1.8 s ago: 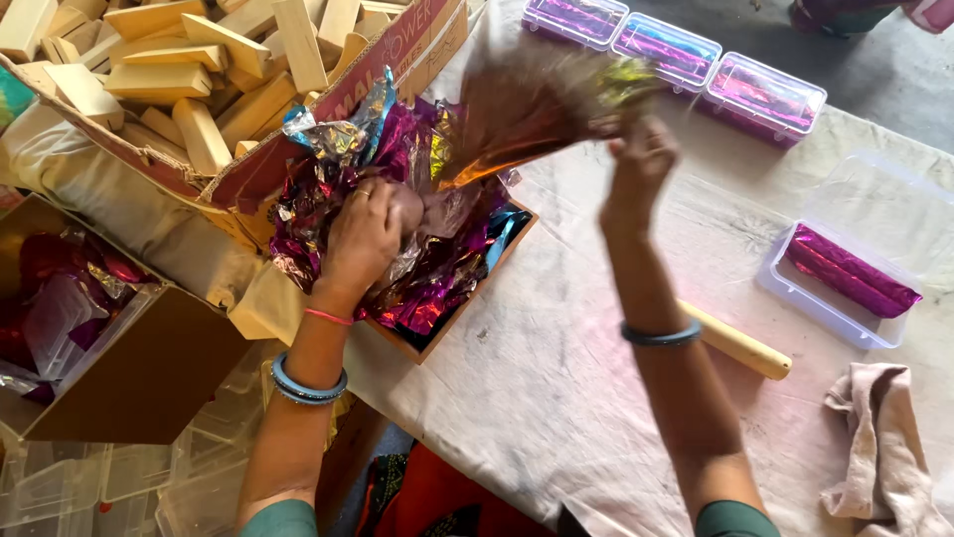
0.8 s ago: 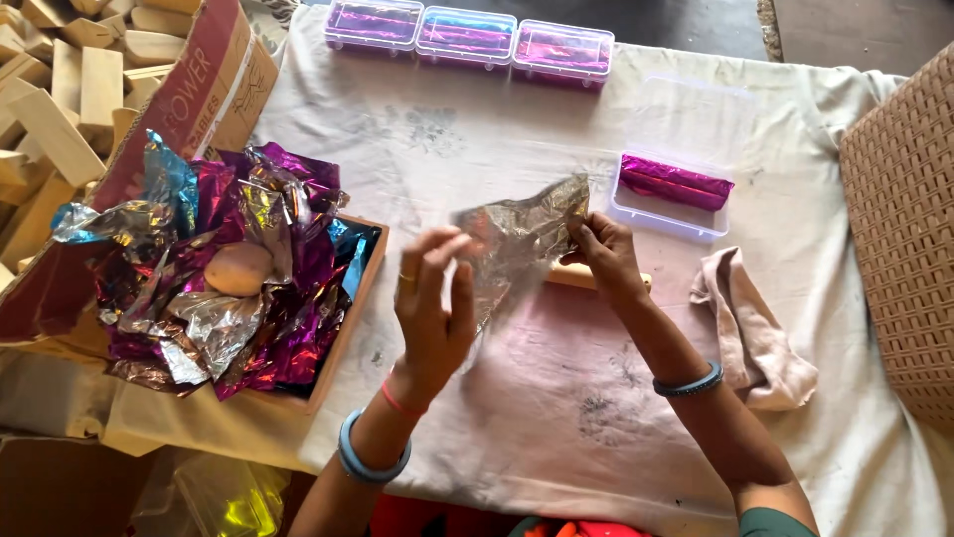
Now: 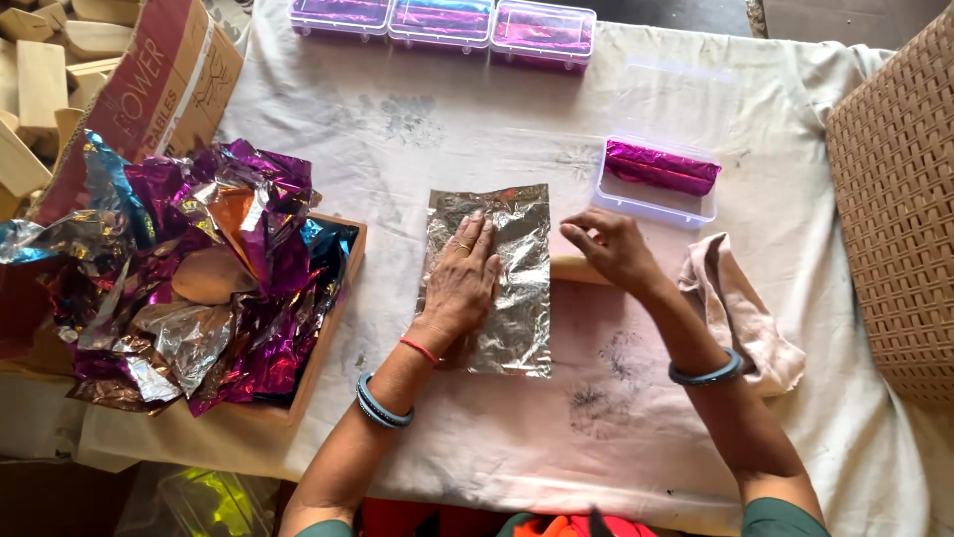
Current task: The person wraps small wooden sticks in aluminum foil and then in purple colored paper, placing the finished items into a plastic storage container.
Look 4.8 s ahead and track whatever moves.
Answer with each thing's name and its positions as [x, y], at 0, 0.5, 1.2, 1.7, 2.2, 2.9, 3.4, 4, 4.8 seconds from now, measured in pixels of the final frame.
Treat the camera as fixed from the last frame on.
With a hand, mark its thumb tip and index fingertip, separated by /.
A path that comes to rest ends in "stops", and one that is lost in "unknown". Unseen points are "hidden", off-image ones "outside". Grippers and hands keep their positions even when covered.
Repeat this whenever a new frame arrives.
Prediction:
copper and silver foil sheet: [504, 280] [501, 270] [499, 231] [516, 266] [517, 271] [516, 279] [518, 269] [513, 262] [529, 251]
rounded wooden stick: [581, 270] [567, 276] [658, 243] [613, 220] [531, 210] [527, 202] [538, 212] [544, 217] [553, 219]
left hand: [498, 257]/[485, 220] [494, 246]/[482, 213] [526, 263]/[517, 224] [574, 283]/[560, 228] [542, 260]/[539, 254] [478, 201]/[474, 173] [517, 224]/[524, 195] [513, 224]/[523, 200] [521, 231]/[529, 204]
right hand: [565, 229]/[563, 225] [571, 289]/[567, 269] [642, 258]/[645, 231] [611, 241]/[616, 209] [545, 228]/[543, 203] [541, 226]/[544, 203] [544, 235]/[545, 202] [553, 243]/[554, 210] [602, 218]/[600, 205]

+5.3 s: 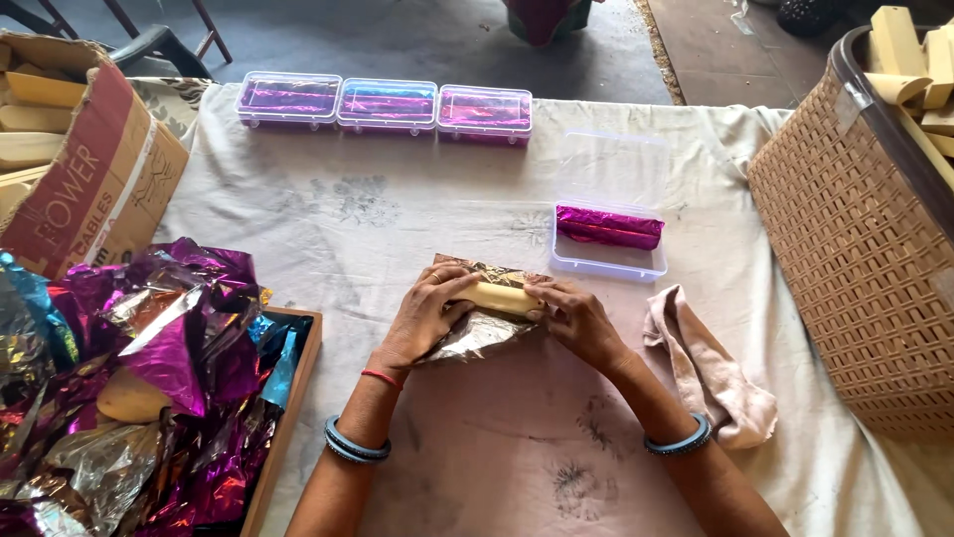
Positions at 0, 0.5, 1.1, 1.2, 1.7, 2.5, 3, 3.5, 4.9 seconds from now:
copper and silver foil sheet: [483, 321] [490, 320] [485, 333] [483, 337] [463, 350] [472, 380] [460, 363] [479, 351] [482, 363]
rounded wooden stick: [496, 297] [487, 296] [482, 295] [480, 296] [472, 306] hidden hidden hidden hidden
left hand: [472, 308]/[480, 274] [452, 303]/[456, 270] [455, 305]/[457, 275] [454, 305]/[456, 276] [451, 317]/[454, 283] [445, 316]/[451, 289] [443, 314]/[448, 287] [461, 318]/[459, 289] [459, 323]/[456, 294]
right hand: [530, 315]/[523, 285] [533, 317]/[528, 284] [501, 279]/[502, 254] [502, 282]/[504, 263] [502, 313]/[496, 300] [499, 331]/[497, 321] [502, 320]/[499, 298] stops

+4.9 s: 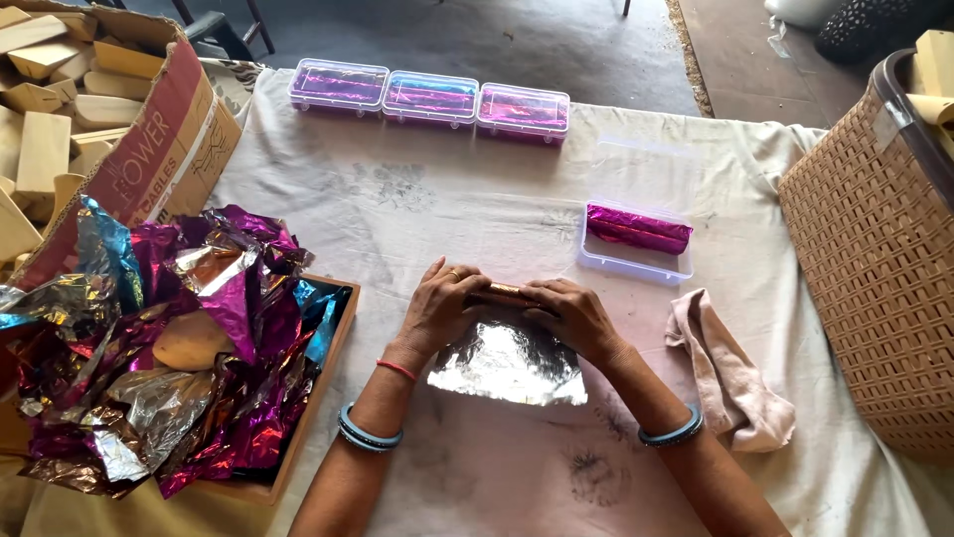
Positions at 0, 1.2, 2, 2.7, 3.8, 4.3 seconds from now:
right hand: [526, 314]/[523, 288] [531, 322]/[524, 293] [539, 320]/[530, 294] [535, 323]/[529, 293] [537, 324]/[533, 299] [555, 309]/[546, 292]

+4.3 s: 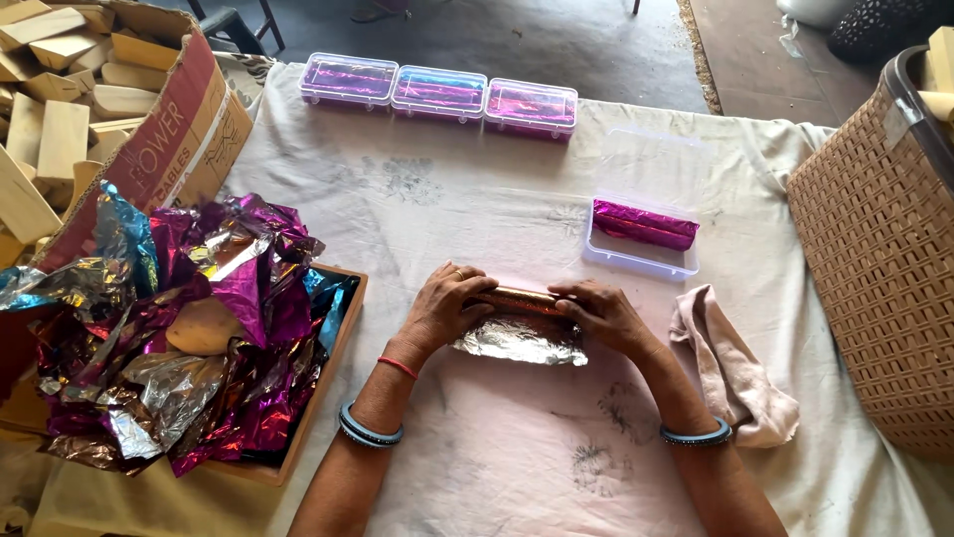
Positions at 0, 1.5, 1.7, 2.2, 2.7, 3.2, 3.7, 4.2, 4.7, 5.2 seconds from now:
copper and silver foil sheet: [520, 324] [519, 321] [518, 319] [512, 317] [517, 320] [511, 327] [506, 327] [493, 324] [622, 221] [620, 230]
left hand: [492, 311]/[494, 284] [495, 311]/[483, 297] [493, 314]/[490, 296] [490, 325]/[486, 301] [493, 329]/[489, 305] [488, 335]/[495, 312] [492, 340]/[493, 317] [492, 337]/[495, 314] [483, 293]/[487, 271] [495, 294]/[496, 276]
right hand: [561, 301]/[553, 285] [550, 331]/[545, 309] [548, 337]/[546, 313] [547, 330]/[536, 302] [542, 334]/[537, 306] [538, 345]/[536, 317] [531, 355]/[531, 330] [525, 335]/[528, 327] [637, 248]/[642, 227] [644, 251]/[651, 235]

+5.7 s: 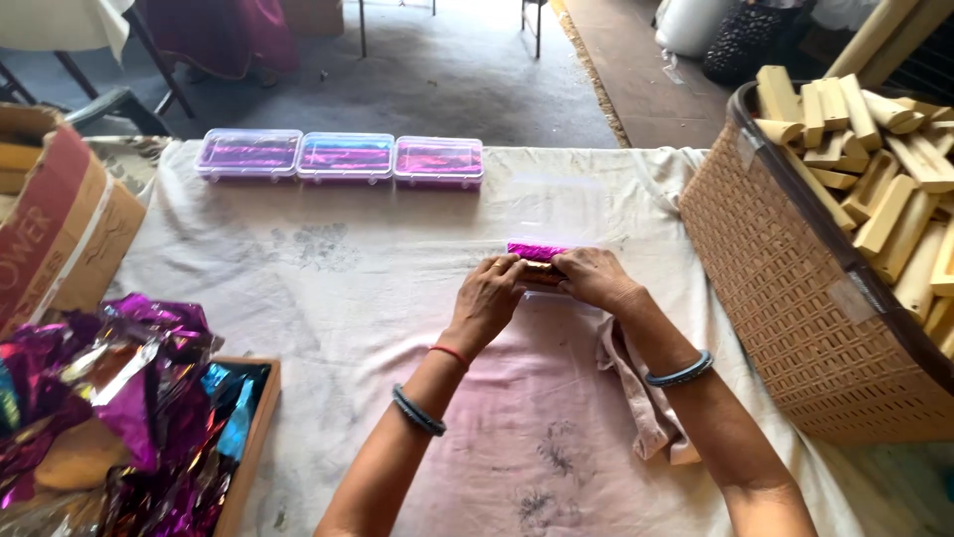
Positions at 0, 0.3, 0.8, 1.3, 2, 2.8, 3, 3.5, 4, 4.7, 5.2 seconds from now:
copper and silver foil sheet: [540, 274] [554, 271] [571, 273] [572, 274] [558, 272] [554, 274] [554, 275] [552, 272] [550, 276] [543, 277] [526, 273]
left hand: [523, 288]/[523, 260] [549, 283]/[545, 266] [547, 286]/[543, 267] [547, 279]/[545, 247] [510, 272]/[506, 241] [516, 271]/[506, 240] [517, 272]/[509, 243] [508, 266]/[507, 242] [544, 288]/[529, 261] [507, 274]/[501, 255] [509, 303]/[503, 270]
right hand: [562, 281]/[563, 267] [557, 278]/[562, 271] [589, 281]/[591, 248] [601, 293]/[604, 269] [602, 287]/[600, 267] [594, 295]/[593, 283] [593, 293]/[593, 282] [589, 290]/[591, 265] [556, 288]/[573, 274] [570, 291]/[589, 273] [532, 288]/[533, 269]

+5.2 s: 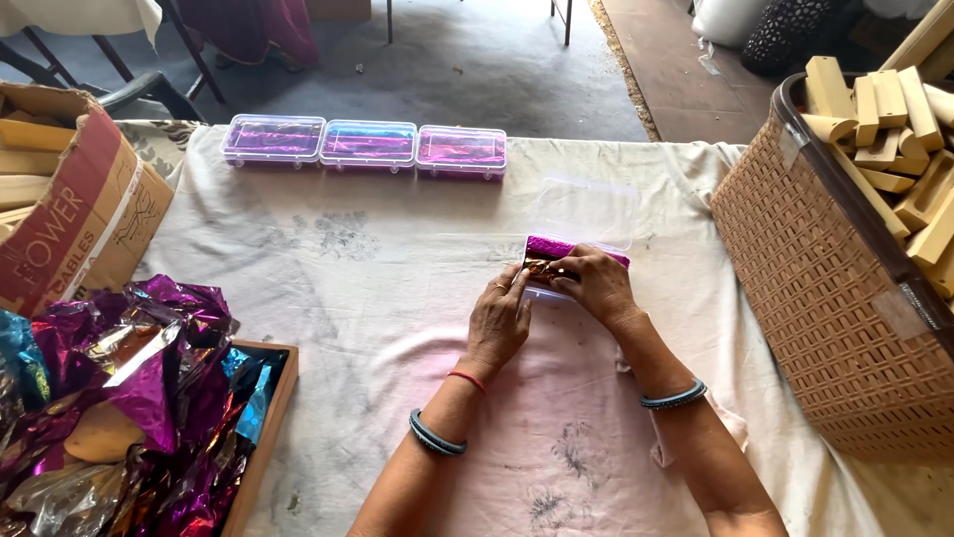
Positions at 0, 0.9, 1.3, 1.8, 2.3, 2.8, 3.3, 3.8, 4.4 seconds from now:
copper and silver foil sheet: [547, 272] [581, 280] stops
pale pink cloth rag: [674, 418] [654, 402] [690, 398] [671, 401] [691, 398] stops
left hand: [529, 301]/[524, 268] [487, 409]/[486, 366] [280, 517]/[271, 474] [415, 417]/[409, 370] [488, 339]/[495, 323] [500, 351]/[505, 339] [498, 354]/[506, 343] [496, 358]/[504, 345] [539, 323]/[557, 316]
right hand: [552, 287]/[554, 268] [657, 381]/[646, 349] [562, 392]/[558, 356] [643, 377]/[651, 350] outside outside outside outside [949, 310]/[940, 287]

